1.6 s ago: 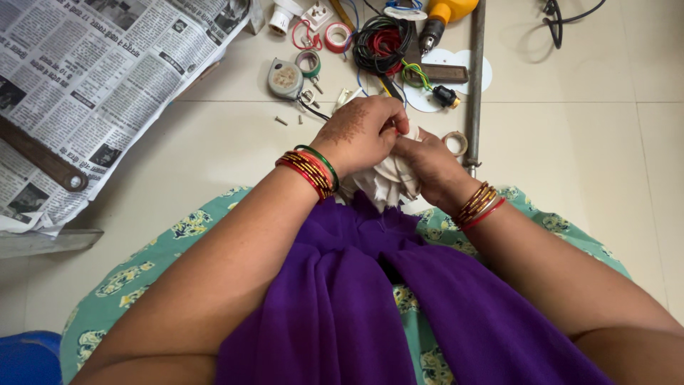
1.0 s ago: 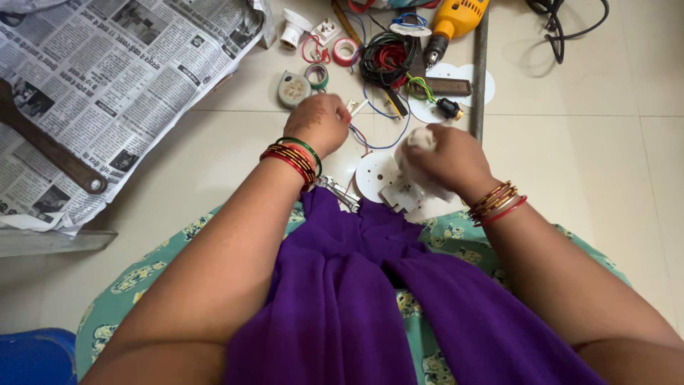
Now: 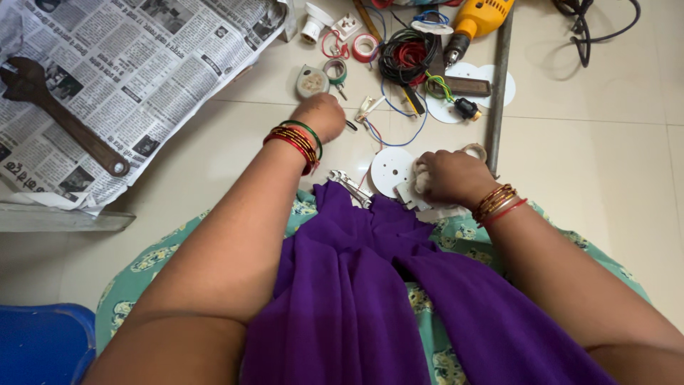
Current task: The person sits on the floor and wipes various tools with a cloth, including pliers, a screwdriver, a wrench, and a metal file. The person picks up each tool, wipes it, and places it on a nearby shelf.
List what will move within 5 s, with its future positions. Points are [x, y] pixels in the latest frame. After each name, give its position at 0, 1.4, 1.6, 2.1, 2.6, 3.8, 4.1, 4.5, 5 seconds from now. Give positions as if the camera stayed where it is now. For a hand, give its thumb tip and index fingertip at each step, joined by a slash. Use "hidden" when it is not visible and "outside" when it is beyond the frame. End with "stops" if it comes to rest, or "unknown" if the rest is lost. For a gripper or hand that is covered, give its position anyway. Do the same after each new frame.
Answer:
off-white cloth rag: [423, 180] [381, 176] [385, 150] [380, 118] [393, 125] [379, 161] stops
small steel spanner: [353, 187] hidden [371, 132] [373, 108] [375, 77] [381, 51] [357, 26] outside outside
left hand: [337, 113]/[335, 117] [360, 129]/[352, 132] [378, 125]/[368, 131] [374, 80]/[384, 89] [384, 72]/[384, 76] [389, 34]/[387, 47] [362, 45]/[350, 57] outside outside
right hand: [425, 188]/[426, 167] [378, 177]/[388, 167] [380, 159]/[387, 145] [380, 146]/[378, 110] [389, 139]/[390, 105] [410, 105]/[405, 83] [401, 92]/[392, 62] [287, 24]/outside outside

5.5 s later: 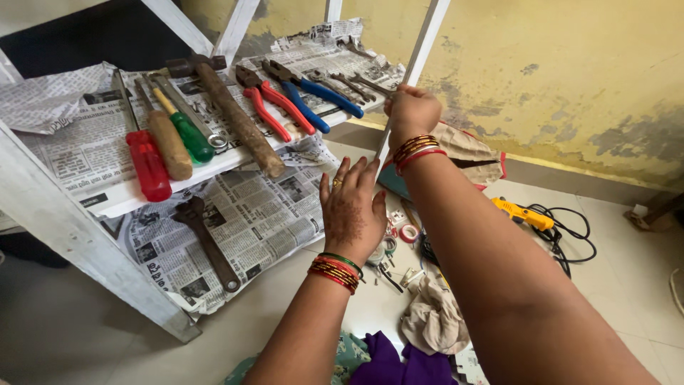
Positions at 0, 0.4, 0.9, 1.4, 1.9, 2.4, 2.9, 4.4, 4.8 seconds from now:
off-white cloth rag: [433, 318] [433, 318] [433, 318] [433, 318] [422, 311] [484, 294] [465, 326] [456, 312] [472, 324]
small steel spanner: [373, 86] [360, 94] hidden hidden hidden hidden hidden hidden hidden
shiny open-ended spanner: [419, 319] [419, 319] [419, 319] [419, 319] [419, 319] [419, 319] hidden hidden [419, 296]
left hand: [380, 198]/[374, 161] [369, 207]/[362, 176] [336, 229]/[330, 217] [333, 232]/[324, 222] [362, 250]/[349, 241] [382, 273]/[372, 257] [424, 297]/[430, 296] [413, 315]/[415, 308] [411, 314]/[402, 301]
right hand: [397, 90]/[397, 88] [381, 109]/[382, 114] [357, 244]/[356, 242] [325, 265]/[324, 249] [414, 277]/[408, 265] [501, 312]/[501, 301] [466, 338]/[452, 323] [459, 334]/[454, 327] [476, 335]/[477, 331]

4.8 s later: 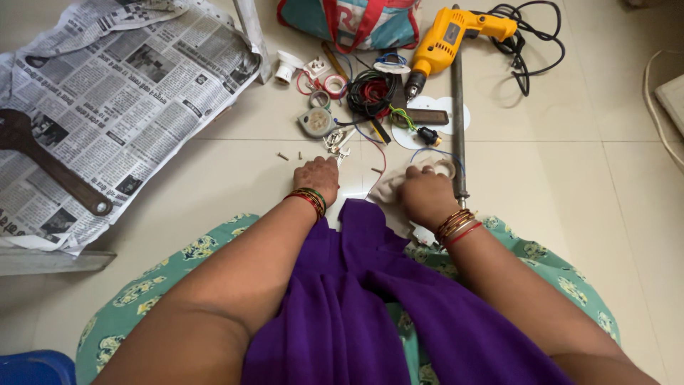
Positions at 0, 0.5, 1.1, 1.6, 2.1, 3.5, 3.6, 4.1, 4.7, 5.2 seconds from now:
off-white cloth rag: [395, 184] [384, 177] [382, 176] [394, 168] [423, 117] [390, 126] [397, 128] [410, 137] [405, 130] [402, 155]
shiny open-ended spanner: [338, 164] [343, 168] [343, 171] [335, 156] [374, 136] [372, 136] [368, 128] [383, 136] [393, 131] [398, 133]
left hand: [337, 184]/[327, 171] [327, 182]/[324, 174] [326, 186]/[325, 184] [331, 171]/[327, 170] [380, 152]/[379, 147] [382, 138]/[390, 129] [375, 128]/[381, 124] [382, 121]/[383, 113] [400, 137]/[401, 124] [403, 136]/[398, 125]
right hand: [405, 193]/[408, 188] [396, 191]/[387, 179] [394, 194]/[383, 178] [402, 178]/[398, 156] [421, 147]/[423, 124] [392, 165]/[398, 131] [395, 165]/[398, 141] [402, 156]/[417, 144] [397, 162]/[406, 129] [391, 164]/[398, 137]

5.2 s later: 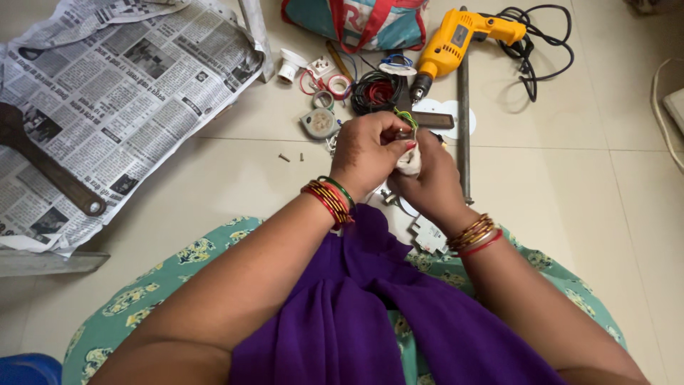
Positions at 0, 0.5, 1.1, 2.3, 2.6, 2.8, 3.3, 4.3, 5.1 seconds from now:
off-white cloth rag: [408, 158] [402, 164] [396, 165] [414, 197] [414, 197] [414, 197] [414, 197] [414, 197] [419, 175]
shiny open-ended spanner: [404, 136] [395, 132] [373, 119] [367, 33] outside outside outside outside hidden
left hand: [408, 139]/[402, 127] [404, 135]/[397, 128] [368, 95]/[361, 94] [351, 29]/[343, 16] outside outside outside outside [381, 128]/[378, 105]
right hand: [394, 167]/[402, 140] [388, 174]/[397, 152] [391, 177]/[404, 149] [402, 88]/[392, 69] outside outside outside outside [429, 183]/[431, 154]

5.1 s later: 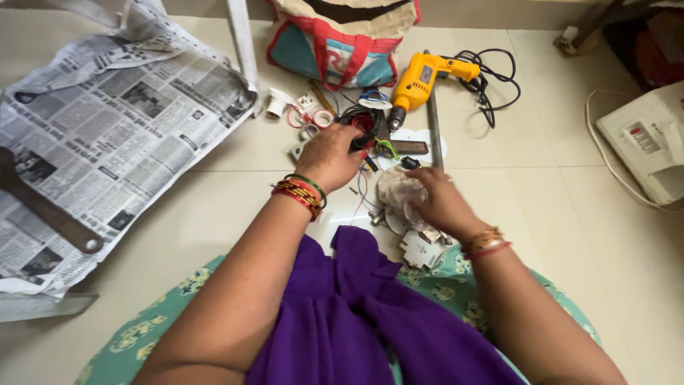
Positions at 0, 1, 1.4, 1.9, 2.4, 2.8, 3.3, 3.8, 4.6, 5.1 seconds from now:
off-white cloth rag: [400, 195] [388, 211] [388, 211] [388, 211] [388, 211] [388, 211] [388, 211] [405, 171] [404, 179] [398, 173]
metal try square: [391, 142] [391, 142] [392, 141] [396, 130] [438, 136] [401, 158] [370, 162] [357, 140] [391, 188] [384, 185]
thin blue wire: [363, 190] [363, 190] [363, 190] [363, 190] [363, 190] [363, 190] [363, 190] [378, 229] hidden hidden
left hand: [362, 154]/[358, 135] [363, 173]/[357, 156] [364, 176]/[360, 158] [364, 173]/[357, 156] [414, 157]/[407, 152] [395, 165]/[395, 175] [359, 159]/[364, 161] [342, 151]/[346, 159] [376, 186]/[380, 178] [374, 182]/[379, 170]
right hand: [410, 201]/[409, 175] [407, 164]/[400, 151] [402, 168]/[399, 146] [403, 154]/[403, 140] [436, 165]/[434, 151] [391, 190]/[405, 165] [399, 182]/[396, 167] [413, 188]/[417, 168] [417, 192]/[411, 165] [413, 189]/[410, 162]

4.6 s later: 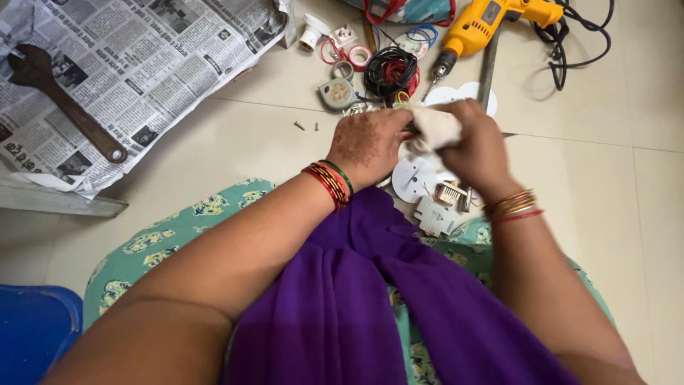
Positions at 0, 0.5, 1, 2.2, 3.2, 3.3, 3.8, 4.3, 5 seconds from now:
off-white cloth rag: [433, 128] [428, 122] [528, 101] [486, 133] [429, 111] [431, 101] [426, 75] [389, 49] [384, 159]
metal try square: [411, 130] [404, 125] [402, 76] [405, 65] [421, 65] [410, 60] [395, 55] [351, 40] [430, 83]
thin blue wire: hidden hidden [472, 128] hidden hidden hidden [391, 213] [417, 168] [453, 108]
left hand: [399, 130]/[405, 121] [397, 124]/[405, 112] [370, 90]/[369, 93] [372, 88]/[376, 93] [383, 87]/[396, 95] [377, 78]/[391, 89] [372, 70]/[385, 79] [334, 45]/[347, 51] [394, 103]/[398, 99]
right hand: [443, 144]/[442, 111] [439, 140]/[442, 108] [519, 114]/[541, 89] [561, 82]/[523, 71] [425, 152]/[424, 155] [426, 148]/[422, 147] [433, 139]/[417, 130] [510, 119]/[512, 116] [415, 146]/[423, 113]

